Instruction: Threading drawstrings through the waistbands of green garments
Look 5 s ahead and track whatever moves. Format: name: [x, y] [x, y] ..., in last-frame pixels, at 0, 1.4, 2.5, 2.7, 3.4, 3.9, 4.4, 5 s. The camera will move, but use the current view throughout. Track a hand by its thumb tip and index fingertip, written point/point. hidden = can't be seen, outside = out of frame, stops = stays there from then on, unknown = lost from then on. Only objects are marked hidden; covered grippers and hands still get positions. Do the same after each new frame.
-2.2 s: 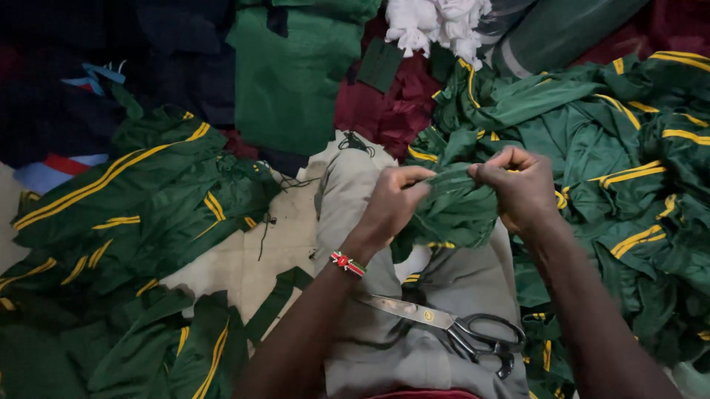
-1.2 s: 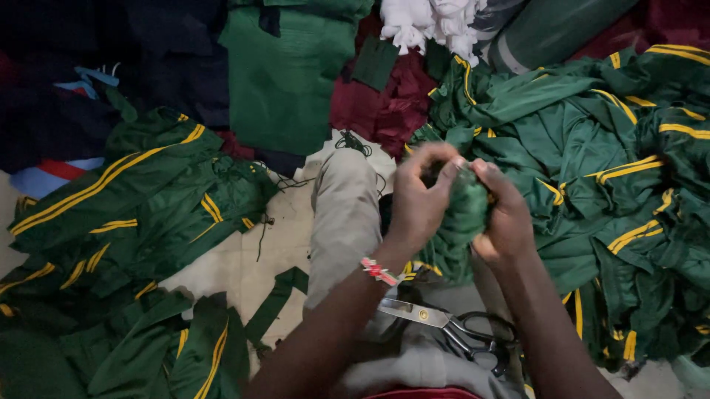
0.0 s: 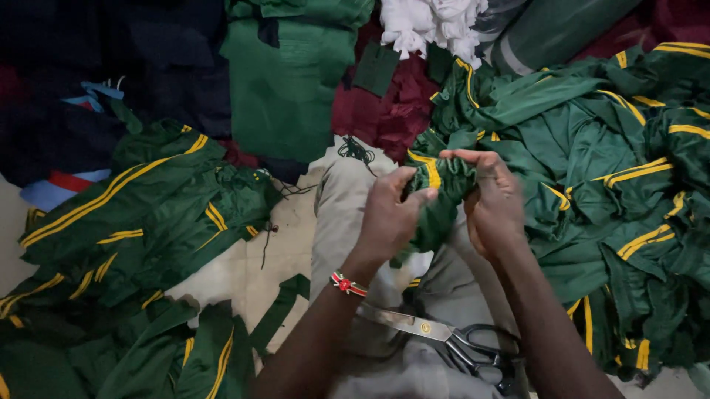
green trousers with yellow stripes: [437, 199] [436, 213] [429, 253] [434, 252] [424, 196] [434, 208] [435, 209] [460, 194]
long metal threading needle: hidden hidden hidden hidden hidden hidden [495, 163] [511, 159]
left hand: [442, 187]/[436, 181] [424, 179]/[429, 158] [455, 209]/[454, 206] [454, 201]/[454, 191] [445, 150]/[431, 148] [480, 184]/[471, 178] [444, 168]/[440, 164] [464, 197]/[441, 214]
right hand: [491, 152]/[461, 151] [456, 167]/[454, 163] [446, 196]/[453, 177] [454, 200]/[461, 186] [451, 175]/[434, 177] [462, 165]/[449, 165] [476, 148]/[451, 152] [504, 152]/[480, 162]

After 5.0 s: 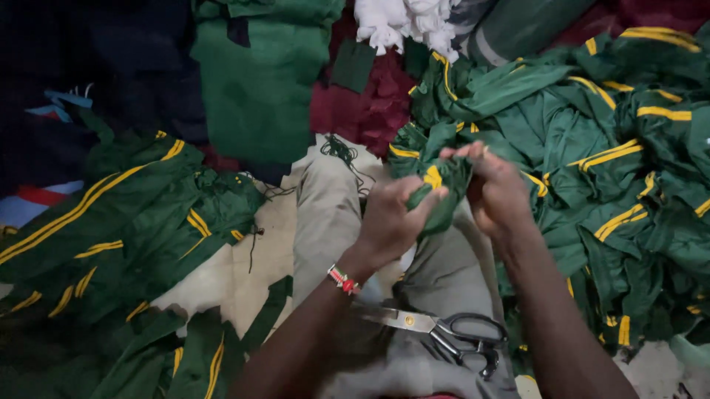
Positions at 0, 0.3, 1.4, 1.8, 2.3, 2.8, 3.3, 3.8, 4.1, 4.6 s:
green trousers with yellow stripes: [437, 188] [420, 191] [441, 174] [450, 161] [430, 189] [404, 208] [349, 195] [412, 225] [421, 240] [426, 234]
long metal threading needle: [485, 151] [469, 151] [479, 144] [483, 143] [487, 141] [552, 183] [602, 243] hidden hidden hidden
dark green drawstring cord: [338, 151] [338, 151] [338, 151] [338, 151] [338, 151] [446, 197] [398, 187] [312, 169] stops
left hand: [440, 191]/[418, 209] [453, 175]/[424, 168] [452, 175]/[428, 185] [441, 185]/[417, 182] [427, 218]/[400, 215] [395, 200]/[366, 224] [314, 158]/[320, 169] [393, 180]/[435, 157] [417, 194]/[437, 187] [397, 206]/[398, 186]
right hand: [478, 144]/[456, 156] [459, 145]/[441, 161] [469, 136]/[456, 157] [511, 129]/[523, 138] [507, 121]/[510, 136] [581, 174]/[579, 173] [613, 241]/[626, 224] [434, 227]/[438, 219] [451, 245]/[465, 242] [479, 229]/[493, 233]

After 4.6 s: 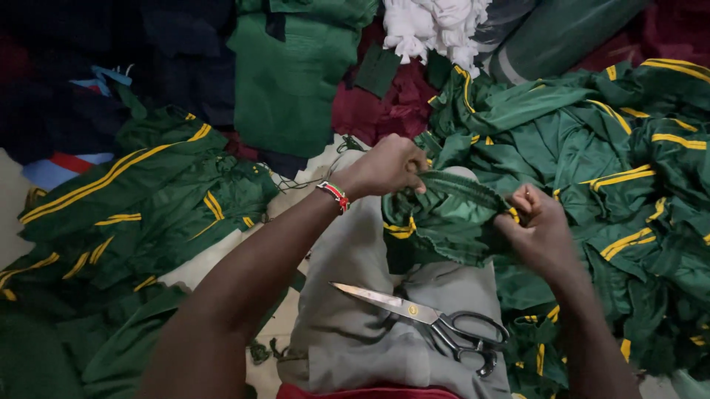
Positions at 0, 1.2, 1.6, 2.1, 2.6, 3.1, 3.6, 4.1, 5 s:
green trousers with yellow stripes: [449, 219] [423, 154] [459, 208] [445, 207] [509, 197] [435, 202] stops
black-handled tailor's scissors: [423, 314] [423, 314] [423, 314] [423, 314] [423, 314] [420, 301] [472, 270] [377, 222] [403, 253]
dark green drawstring cord: [349, 145] hidden hidden hidden hidden [389, 183] [346, 183] [337, 198] [439, 173]
left hand: [424, 190]/[427, 171] [393, 89]/[377, 85] [339, 117]/[334, 118] [314, 110]/[312, 116] [443, 108]/[442, 130] [406, 166]/[404, 183] [322, 192]/[323, 210] [319, 210]/[323, 220] [436, 164]/[440, 177]
right hand: [504, 215]/[518, 218] [465, 173]/[473, 174] [586, 250]/[593, 246] [563, 287]/[570, 292] [685, 165]/[613, 168] [473, 344]/[472, 319] [479, 337]/[500, 292] [384, 243]/[391, 238] [438, 189]/[464, 192]

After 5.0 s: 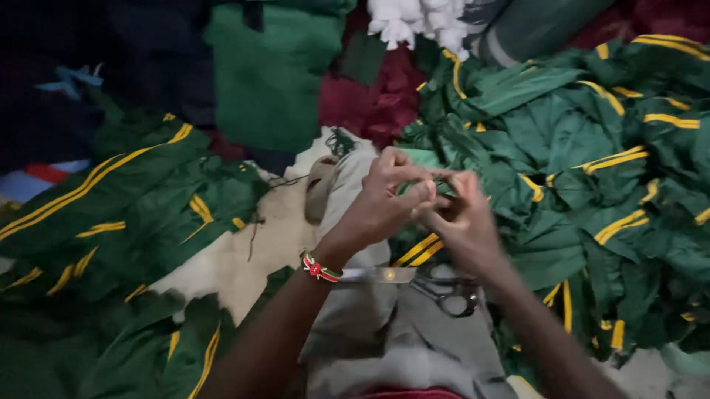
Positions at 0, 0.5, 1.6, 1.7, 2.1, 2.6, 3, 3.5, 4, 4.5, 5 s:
green trousers with yellow stripes: [427, 216] [454, 204] [140, 72] [96, 98] outside [108, 195] stops
long metal threading needle: hidden hidden hidden hidden hidden hidden hidden [401, 190] [398, 160] [417, 146] [422, 171]
dark green drawstring cord: [427, 186] [351, 157] hidden hidden [309, 131] [321, 132] [382, 200] [442, 140] [429, 162] [440, 155] [439, 145]
left hand: [424, 179]/[429, 191] [470, 186]/[480, 155] outside outside outside [374, 213]/[365, 217] [404, 300]/[405, 305] [419, 180]/[420, 178] [401, 166]/[395, 159] [425, 145]/[422, 143] [429, 143]/[426, 137]
right hand: [427, 203]/[454, 204] [370, 167]/[373, 155] [360, 170]/[369, 173] [363, 168]/[373, 171] [351, 152]/[358, 162] [362, 165]/[369, 180] [379, 217]/[393, 239] [432, 132]/[432, 152] [450, 130]/[453, 135] [451, 129]/[451, 123] [440, 124]/[439, 117]

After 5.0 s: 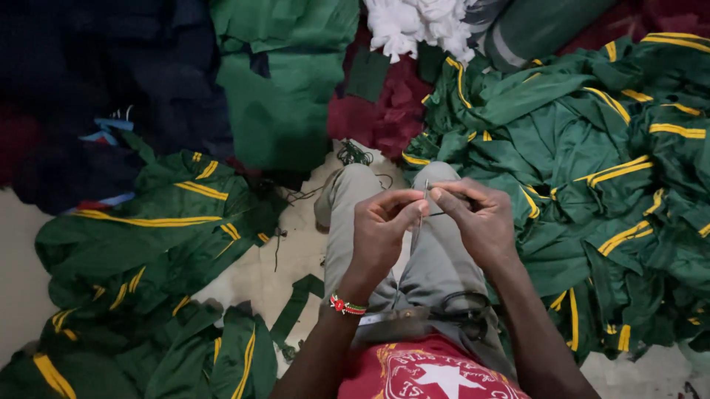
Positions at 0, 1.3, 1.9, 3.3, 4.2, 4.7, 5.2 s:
green trousers with yellow stripes: [430, 151] [430, 151] [430, 151] [430, 151] [427, 139] outside [395, 178]
long metal threading needle: [419, 227] [418, 226] [426, 213] [409, 197] [447, 105] outside [471, 144]
dark green drawstring cord: [433, 208] [437, 219] [438, 221] [387, 175] [369, 160] [332, 101] [417, 225]
left hand: [425, 202]/[422, 194] [430, 210]/[432, 201] [427, 210]/[428, 203] [417, 187]/[410, 173] [426, 159]/[403, 173] [375, 147]/[370, 144] [377, 180]/[384, 176]
right hand: [432, 190]/[432, 182] [441, 199]/[446, 191] [438, 202]/[440, 191] [436, 188]/[432, 197] [426, 126]/[439, 124] [410, 41]/[441, 34] [419, 183]/[450, 186]

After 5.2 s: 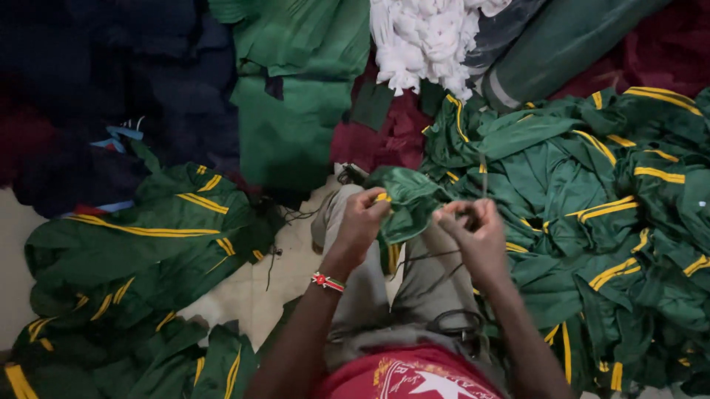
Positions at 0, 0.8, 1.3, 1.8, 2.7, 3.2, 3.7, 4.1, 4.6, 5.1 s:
green trousers with yellow stripes: [408, 208] [429, 231] [434, 251] [418, 262] [411, 271] [421, 264] [429, 258] [428, 257] [424, 258] [423, 234]
long metal threading needle: [484, 180] [550, 146] [510, 136] [444, 224] [458, 231] hidden hidden hidden hidden hidden
dark green drawstring cord: [433, 255] [348, 187] stops
left hand: [389, 209]/[396, 206] [357, 232]/[372, 225] [424, 234]/[449, 199] [424, 234]/[438, 217] [431, 246]/[446, 218] [419, 233]/[417, 218] [409, 225]/[418, 215] [420, 227]/[436, 203] [440, 227]/[425, 209] [397, 194]/[392, 207]
right hand: [432, 214]/[462, 218] [501, 202]/[522, 188] [473, 205]/[498, 189] [474, 217]/[509, 244] [440, 229]/[453, 235] [441, 214]/[449, 204] [466, 204]/[469, 208] [434, 211]/[443, 204] [443, 204]/[447, 218] [491, 208]/[492, 216]

